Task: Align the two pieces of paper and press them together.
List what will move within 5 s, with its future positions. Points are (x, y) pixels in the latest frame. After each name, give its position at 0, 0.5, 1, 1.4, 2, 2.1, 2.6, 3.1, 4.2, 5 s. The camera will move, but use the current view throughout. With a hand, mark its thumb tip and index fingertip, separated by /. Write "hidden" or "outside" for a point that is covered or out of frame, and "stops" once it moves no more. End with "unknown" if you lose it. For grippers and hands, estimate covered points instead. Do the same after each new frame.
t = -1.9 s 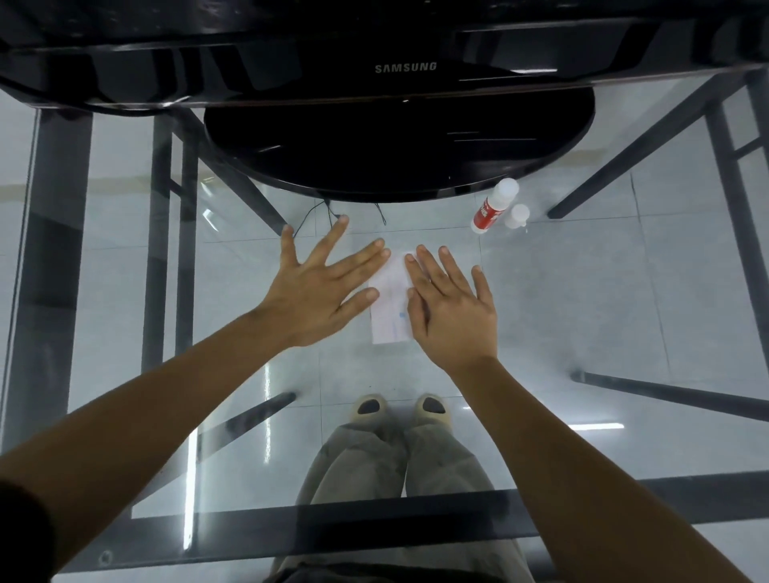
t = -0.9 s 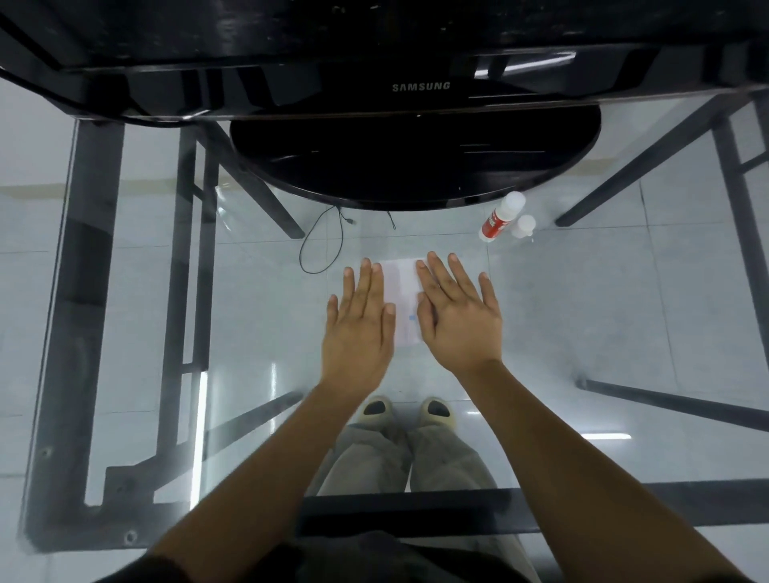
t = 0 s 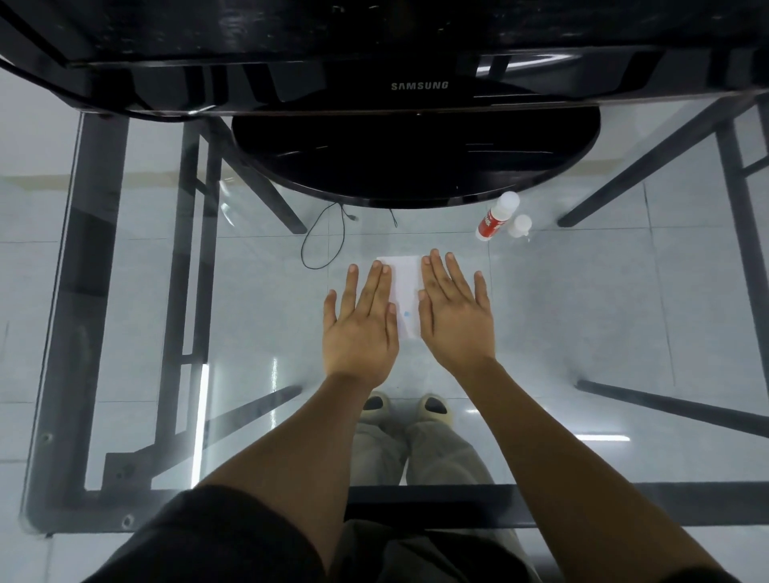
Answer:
right hand: (421, 292)/(431, 253) (403, 361)/(408, 312) (410, 354)/(428, 315) (414, 352)/(429, 308) (403, 322)/(414, 275) (397, 319)/(406, 270) (400, 309)/(405, 262) (405, 300)/(410, 253) (425, 308)/(430, 261) (421, 329)/(427, 256)

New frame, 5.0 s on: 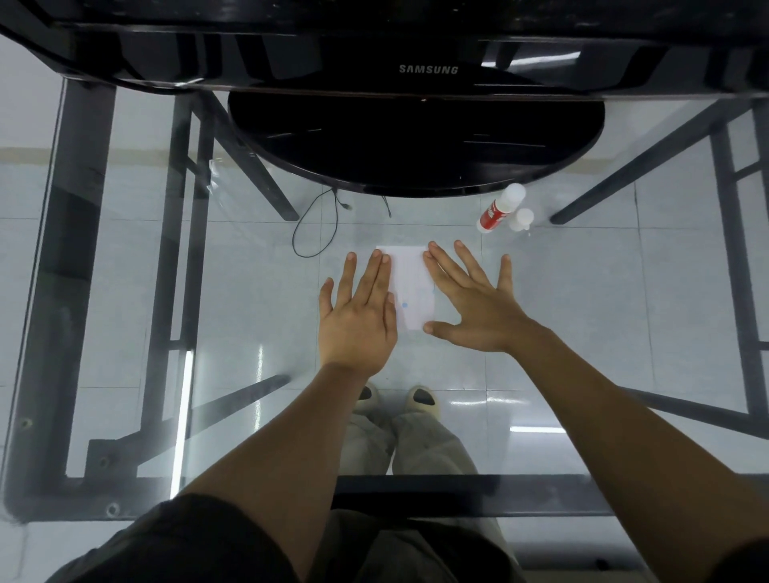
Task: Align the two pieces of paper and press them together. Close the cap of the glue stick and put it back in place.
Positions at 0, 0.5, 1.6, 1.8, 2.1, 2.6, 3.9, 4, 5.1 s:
red and white glue stick: (500, 208) (500, 208) (500, 208) (500, 208) (500, 208) (500, 208) (500, 208) (500, 208) (559, 20)
left hand: (388, 294)/(378, 256) (405, 334)/(405, 288) (384, 284)/(398, 250) (391, 297)/(404, 259) (380, 279)/(387, 238) (397, 309)/(383, 238) (499, 232)/(473, 183) (504, 230)/(482, 187) (559, 58)/(525, 51)
right hand: (419, 321)/(428, 247) (420, 318)/(429, 245) (420, 321)/(429, 246) (419, 321)/(428, 246) (419, 317)/(429, 247) (422, 298)/(433, 249) (487, 296)/(523, 258) (487, 297)/(524, 258) outside

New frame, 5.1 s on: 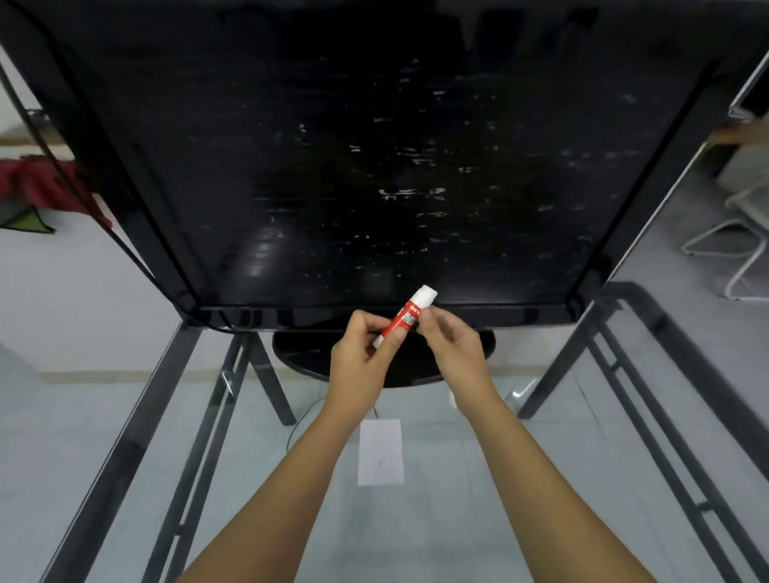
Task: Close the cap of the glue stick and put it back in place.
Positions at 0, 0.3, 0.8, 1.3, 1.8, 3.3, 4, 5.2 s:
red and white glue stick: (405, 319) (414, 317) (417, 325) (413, 327) (412, 324) (400, 330) (396, 332) (391, 353)
small white glue stick cap: (453, 400) (453, 400) (453, 400) (453, 400) (453, 400) (453, 400) (456, 394) (418, 334)
left hand: (404, 329)/(395, 327) (409, 343)/(396, 325) (396, 332)/(412, 360) (388, 342)/(396, 357) (392, 331)/(403, 342) (398, 349)/(385, 339) (394, 349)/(380, 340) (385, 379)/(374, 356)
right hand: (420, 311)/(408, 309) (424, 302)/(416, 303) (430, 307)/(419, 306) (424, 311)/(420, 311) (427, 311)/(422, 312) (453, 344)/(456, 335) (457, 403)/(459, 399) (422, 337)/(418, 324)

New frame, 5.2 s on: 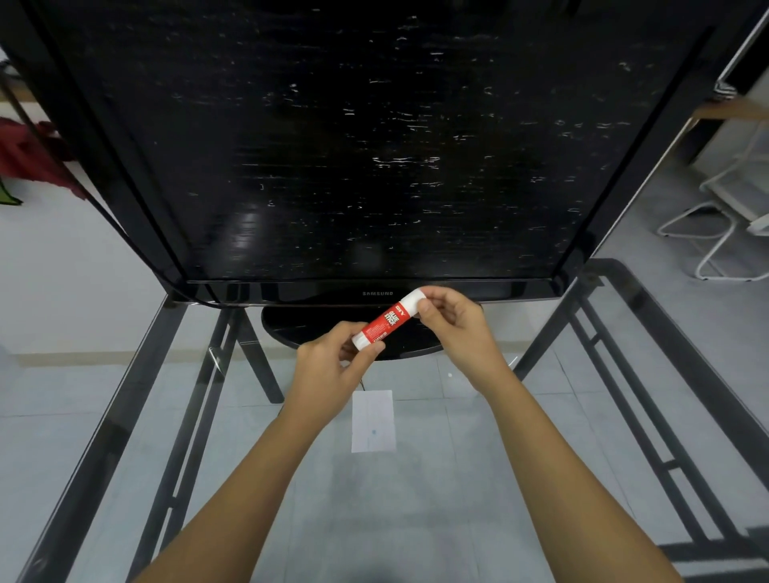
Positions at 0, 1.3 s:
red and white glue stick: (387, 321) (409, 378)
small white glue stick cap: (415, 301) (413, 367)
left hand: (381, 345)/(370, 324) (337, 409)/(325, 384)
right hand: (418, 304)/(415, 292) (403, 380)/(407, 373)

